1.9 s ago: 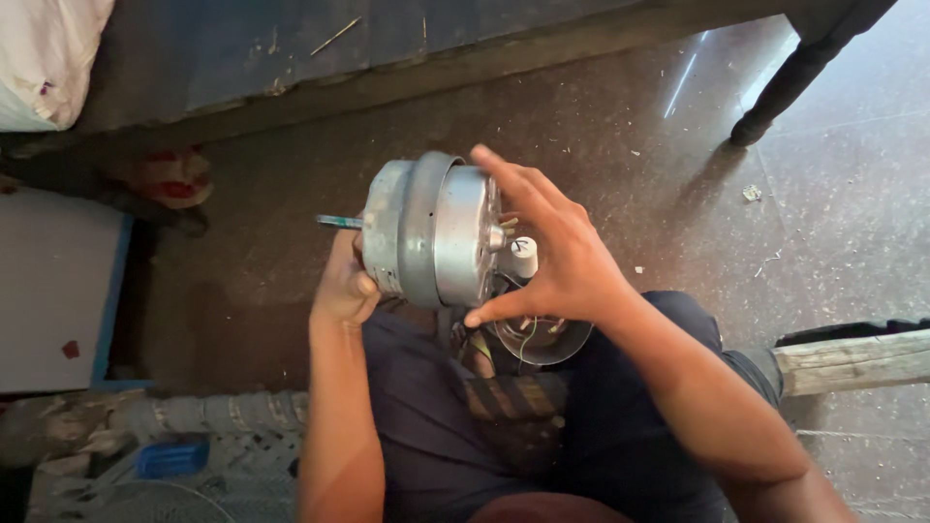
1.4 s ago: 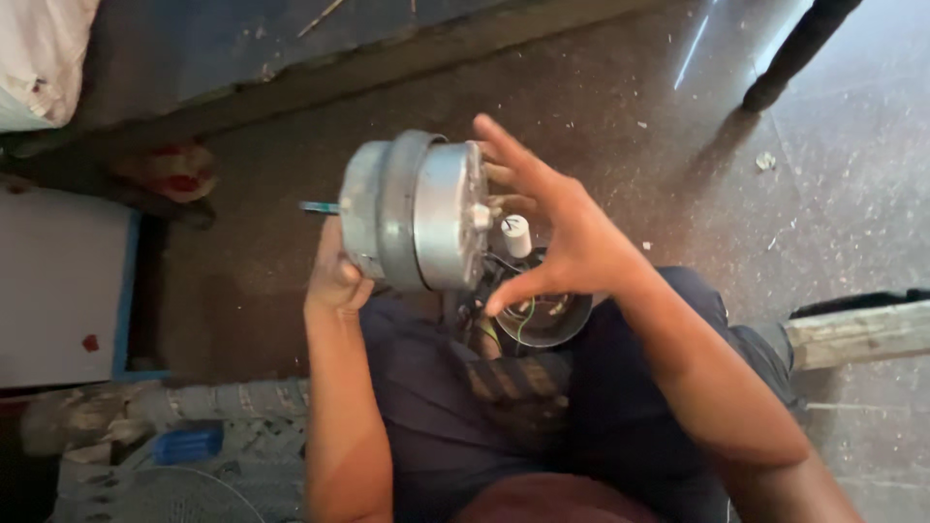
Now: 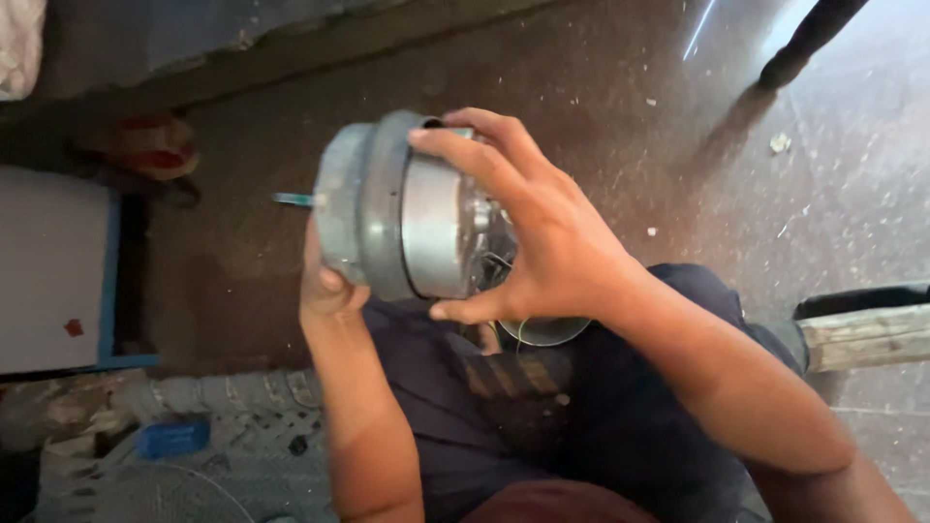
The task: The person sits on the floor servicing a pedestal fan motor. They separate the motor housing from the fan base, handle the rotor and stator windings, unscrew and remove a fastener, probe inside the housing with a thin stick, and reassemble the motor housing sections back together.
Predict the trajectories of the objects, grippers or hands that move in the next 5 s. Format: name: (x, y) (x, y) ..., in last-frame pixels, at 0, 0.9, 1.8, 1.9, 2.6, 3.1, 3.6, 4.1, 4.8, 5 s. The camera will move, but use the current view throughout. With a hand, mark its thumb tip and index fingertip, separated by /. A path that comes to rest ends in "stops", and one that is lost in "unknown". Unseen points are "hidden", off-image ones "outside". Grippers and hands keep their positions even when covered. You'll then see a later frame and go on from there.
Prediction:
silver motor end cover: (443, 225) (557, 261) (554, 266) (550, 265) (545, 291) (547, 270) (555, 272) (541, 281) stops
small black washer: hidden (501, 237) (499, 263) (495, 263) hidden hidden (494, 216) (482, 216) (472, 213) hidden
left hand: (331, 281)/(359, 174) (341, 278)/(388, 179) (428, 283)/(447, 281) (475, 317)/(495, 298) (538, 317)/(519, 282) stops
right hand: (448, 320)/(432, 133) (546, 342)/(605, 208) (546, 350)/(594, 216) (566, 362)/(578, 226) (512, 276)/(500, 252) (543, 246)/(541, 239) (504, 221)/(506, 203) (490, 213)/(491, 200) (481, 233)/(482, 199) (472, 233)/(473, 202)

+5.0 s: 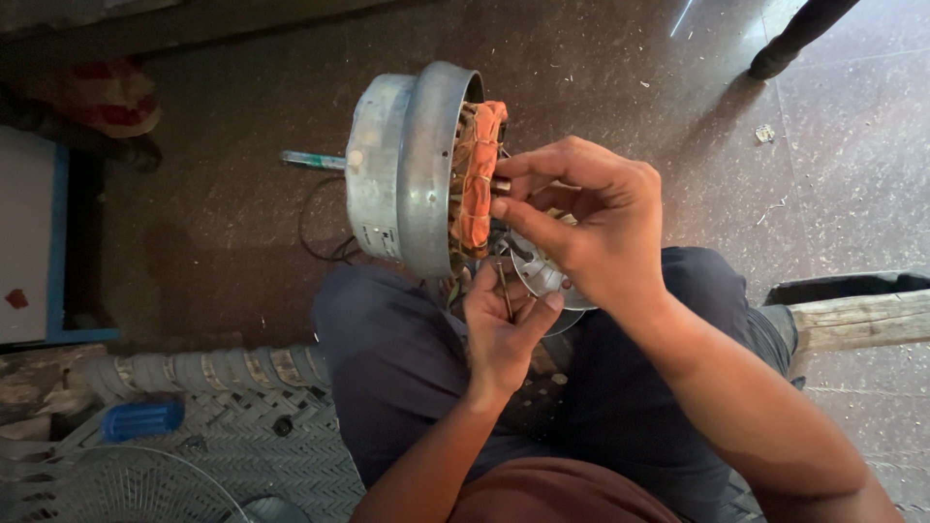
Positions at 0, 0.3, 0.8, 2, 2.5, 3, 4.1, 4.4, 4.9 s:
silver motor end cover: (552, 264) (560, 259) (581, 241) (567, 218) (580, 233) (576, 236) (560, 203) (552, 204) (535, 182)
long thin screw: (504, 292) (504, 292) (505, 292) (314, 248) (481, 285) hidden (496, 298) (370, 298) (341, 124)
left hand: (554, 295)/(537, 266) (554, 296)/(534, 270) (553, 299)/(535, 258) (351, 259)/(357, 254) (513, 290)/(510, 242) (505, 252)/(519, 255) (477, 257)/(506, 269) (388, 299)/(405, 300) (339, 199)/(393, 105)
right hand: (501, 206)/(504, 172) (486, 201)/(489, 165) (652, 193)/(686, 145) (576, 305)/(589, 138) (588, 317)/(614, 157) (621, 286)/(609, 156) (542, 303)/(591, 100) (532, 299)/(588, 98) (507, 286)/(563, 66)

